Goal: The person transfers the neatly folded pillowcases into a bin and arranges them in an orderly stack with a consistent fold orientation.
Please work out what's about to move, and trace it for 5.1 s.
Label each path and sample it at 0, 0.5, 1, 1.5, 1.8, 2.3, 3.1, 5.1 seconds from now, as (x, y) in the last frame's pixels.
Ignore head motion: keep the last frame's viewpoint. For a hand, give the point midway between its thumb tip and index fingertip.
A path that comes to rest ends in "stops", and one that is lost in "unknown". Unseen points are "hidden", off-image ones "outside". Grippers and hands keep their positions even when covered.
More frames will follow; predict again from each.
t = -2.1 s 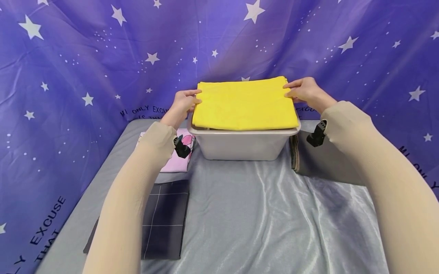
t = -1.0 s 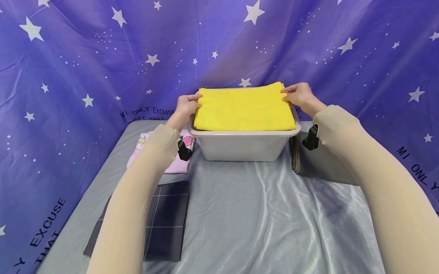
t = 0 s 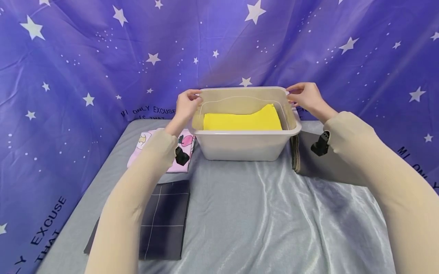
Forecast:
left hand: (204, 95) (216, 101) (227, 109) (240, 118) (248, 123) (262, 134) (279, 152) (300, 160)
right hand: (291, 93) (297, 99) (310, 107) (321, 116) (331, 121) (345, 128) (358, 139) unknown

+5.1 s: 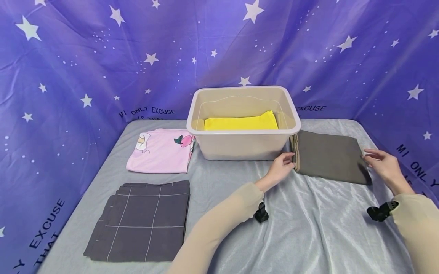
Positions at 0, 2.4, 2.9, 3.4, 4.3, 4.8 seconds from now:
folded olive-gray pillowcase: (329, 157) (330, 156) (331, 157) (333, 158) (338, 168) (340, 174)
left hand: (299, 159) (306, 159) (306, 160) (308, 160) (310, 170) (310, 177)

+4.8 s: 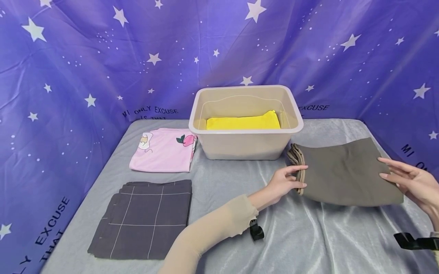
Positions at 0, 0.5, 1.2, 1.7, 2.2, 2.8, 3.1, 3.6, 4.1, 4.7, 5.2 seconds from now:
folded olive-gray pillowcase: (343, 174) (338, 179) (320, 181) (311, 181) (297, 182) (281, 181) (274, 182) (267, 181) (261, 179) (258, 174) (256, 168)
left hand: (312, 177) (305, 184) (288, 188) (279, 187) (265, 184) (247, 184) (240, 184) (230, 185) (221, 184) (214, 180) (211, 174)
right hand: (385, 167) (378, 171) (360, 174) (350, 173) (333, 173) (317, 173) (311, 173) (306, 174) (305, 174) (305, 169) (307, 162)

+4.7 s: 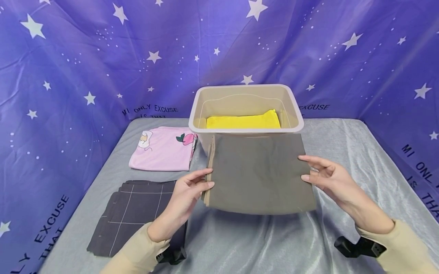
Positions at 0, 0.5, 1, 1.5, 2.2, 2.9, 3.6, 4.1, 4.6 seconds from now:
folded olive-gray pillowcase: (258, 174) (256, 168) (256, 156) (257, 142) (254, 130) (253, 122) (253, 114) (251, 109) (251, 106)
left hand: (214, 179) (211, 174) (209, 161) (211, 145) (213, 130) (214, 121) (217, 112) (216, 107) (216, 103)
right hand: (305, 168) (307, 161) (308, 149) (310, 136) (302, 122) (298, 114) (296, 106) (292, 100) (290, 97)

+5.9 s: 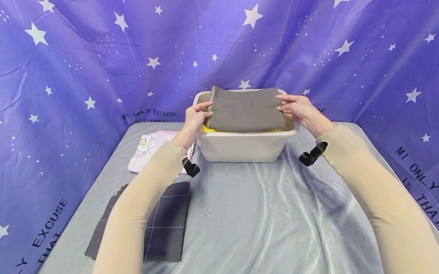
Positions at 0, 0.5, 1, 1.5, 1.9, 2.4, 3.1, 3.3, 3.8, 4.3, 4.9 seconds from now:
folded olive-gray pillowcase: (245, 110) (244, 114) (241, 125) stops
left hand: (215, 107) (214, 108) (213, 108) (210, 115) (206, 122) (199, 131) (187, 153) (184, 158) (171, 169) (158, 177) (142, 185)
right hand: (278, 101) (281, 102) (278, 105) (277, 110) (274, 115) (264, 127) (248, 145) (243, 149) (231, 158) (220, 166) (209, 175)

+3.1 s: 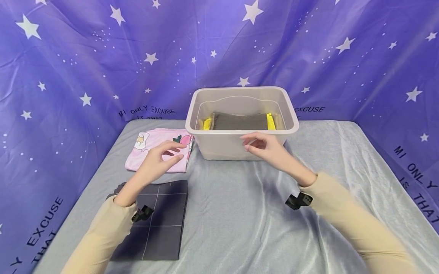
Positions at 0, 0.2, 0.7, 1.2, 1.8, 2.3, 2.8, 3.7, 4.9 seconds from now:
left hand: (185, 151) (182, 157) (169, 167) (156, 176) (139, 183) (128, 189) (120, 195) (111, 204) (104, 209)
right hand: (247, 143) (242, 147) (230, 156) (219, 164) (208, 173) (201, 180) (197, 186) (190, 195) (189, 202)

